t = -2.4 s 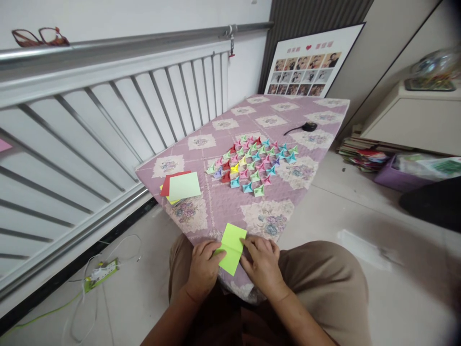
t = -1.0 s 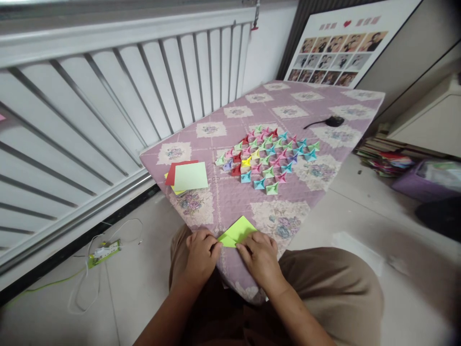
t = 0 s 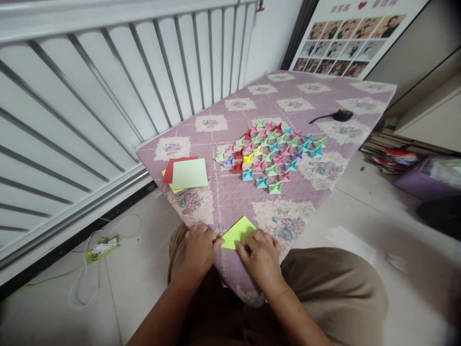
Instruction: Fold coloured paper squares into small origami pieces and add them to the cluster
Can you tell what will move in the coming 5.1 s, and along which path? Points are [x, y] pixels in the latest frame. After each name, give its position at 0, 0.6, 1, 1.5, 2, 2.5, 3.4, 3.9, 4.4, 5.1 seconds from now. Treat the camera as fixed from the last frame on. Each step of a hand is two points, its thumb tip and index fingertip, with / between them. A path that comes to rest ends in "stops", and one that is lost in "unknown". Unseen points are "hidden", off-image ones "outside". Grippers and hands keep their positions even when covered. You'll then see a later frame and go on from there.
lime green origami paper: [238, 233] [238, 232] [238, 233] [241, 233] [243, 233] [241, 233] [240, 237] [239, 233] [242, 231] [233, 242]
left hand: [220, 240]/[213, 244] [220, 239]/[214, 243] [221, 239]/[219, 237] [227, 246]/[234, 243] [222, 247]/[229, 243] [211, 255]/[219, 248] [206, 253]/[216, 247] [213, 252]/[218, 248] [224, 246]/[226, 241] [223, 261]/[224, 244]
right hand: [239, 242]/[245, 250] [238, 240]/[244, 249] [239, 240]/[245, 249] [245, 243]/[244, 243] [229, 260]/[226, 247] [232, 262]/[229, 248] [254, 258]/[249, 253] [233, 250]/[231, 243] [235, 249]/[233, 246] [242, 239]/[245, 230]

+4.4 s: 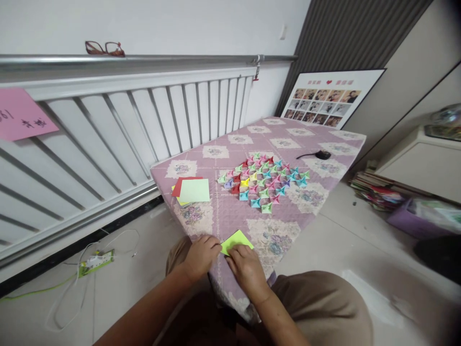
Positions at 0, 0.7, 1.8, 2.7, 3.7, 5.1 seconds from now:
lime green origami paper: [236, 241] [228, 247] [233, 249] [234, 248] stops
left hand: [220, 254]/[221, 250] [219, 261]/[220, 246] [229, 270]/[229, 252] [228, 269]/[230, 255] [219, 248]/[217, 251] [221, 244]/[214, 246]
right hand: [229, 255]/[227, 254] [236, 245]/[238, 240] [237, 262]/[234, 254] [238, 261]/[234, 255] [238, 258]/[238, 260] [234, 251]/[240, 260]

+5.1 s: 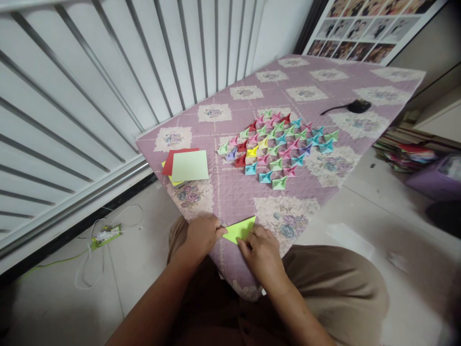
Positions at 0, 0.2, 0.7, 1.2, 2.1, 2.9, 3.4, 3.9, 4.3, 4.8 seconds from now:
left hand: [224, 229]/[217, 230] [225, 229]/[216, 230] [225, 230]/[216, 229] [225, 229]/[215, 228] [231, 240]/[237, 237] [208, 242]/[220, 234] [207, 242]/[218, 234] [226, 233]/[224, 219] [237, 236]/[230, 223] [232, 235]/[232, 229]
right hand: [240, 237]/[247, 247] [240, 238]/[247, 247] [240, 238]/[247, 247] [240, 239]/[247, 247] [241, 246]/[239, 243] [245, 256]/[239, 248] [250, 260]/[242, 253] [248, 256]/[244, 256] [249, 258]/[245, 256] [250, 260]/[246, 256]

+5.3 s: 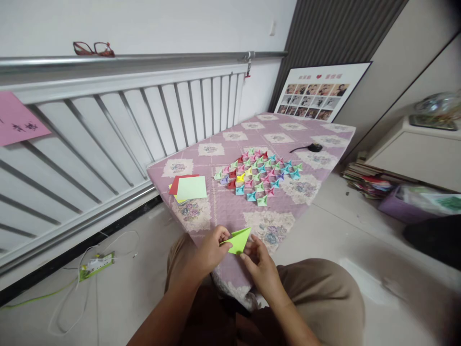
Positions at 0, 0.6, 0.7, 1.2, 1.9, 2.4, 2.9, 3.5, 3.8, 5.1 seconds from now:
lime green origami paper: [238, 241] [246, 245] [243, 247] [240, 251] [235, 254] [243, 265] [242, 266] [243, 267] [243, 267] [237, 266]
left hand: [227, 244]/[229, 238] [235, 250]/[233, 241] [240, 254]/[239, 254] [237, 253]/[235, 257] [236, 257]/[237, 255] [235, 259]/[238, 258] [235, 260]/[237, 258] [236, 262]/[239, 259] [236, 262]/[239, 260] [234, 252]/[234, 253]
right hand: [242, 253]/[246, 239] [244, 254]/[243, 258] [242, 256]/[240, 258] [260, 247]/[257, 246] [246, 259]/[245, 259] [243, 261]/[242, 259] [243, 259]/[241, 258] [243, 260]/[242, 259] [242, 259]/[241, 260] [241, 268]/[229, 270]

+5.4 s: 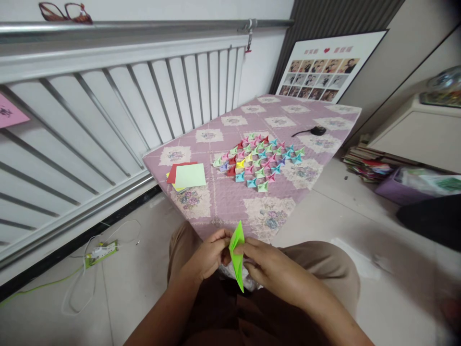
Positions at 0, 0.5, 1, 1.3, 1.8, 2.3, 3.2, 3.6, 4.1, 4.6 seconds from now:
lime green origami paper: [237, 254] [240, 253] [242, 258] [245, 264] [246, 255] [245, 240] [252, 246] [252, 241] [254, 245] [251, 237]
left hand: [236, 240]/[235, 241] [233, 244]/[238, 231] [231, 252]/[247, 252] [232, 263]/[240, 263] [234, 260]/[230, 256] [235, 239]/[235, 228] [236, 241]/[238, 246] [237, 250]/[243, 246] [236, 247]/[240, 245] [239, 244]/[237, 248]
right hand: [247, 263]/[228, 259] [241, 258]/[237, 262] [244, 265]/[244, 272] [250, 271]/[250, 275] [251, 254]/[247, 259] [250, 243]/[244, 243] [248, 253]/[246, 256] [248, 254]/[244, 256] [246, 262]/[240, 255] [246, 251]/[242, 252]

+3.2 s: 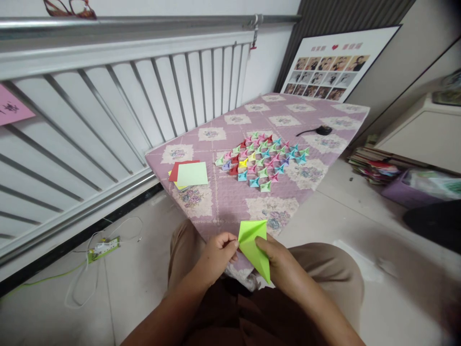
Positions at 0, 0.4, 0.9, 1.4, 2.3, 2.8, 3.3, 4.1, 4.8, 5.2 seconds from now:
lime green origami paper: [254, 246] [255, 241] [256, 245] [254, 237] [249, 239] [248, 243] [247, 243] [248, 249] [239, 236] [236, 242]
left hand: [238, 241]/[240, 246] [239, 250]/[245, 246] [238, 246]/[242, 245] [241, 244]/[239, 248] [245, 250]/[244, 256] [245, 250]/[248, 259] [244, 250]/[243, 265] [240, 246]/[241, 246] [226, 232]/[225, 240] [233, 241]/[233, 235]
right hand: [250, 253]/[248, 256] [250, 255]/[246, 257] [248, 262]/[242, 255] [248, 252]/[244, 252] [253, 245]/[252, 255] [253, 239]/[253, 248] [252, 237]/[257, 245] [246, 238]/[250, 246] [237, 242]/[232, 243] [239, 247]/[244, 256]

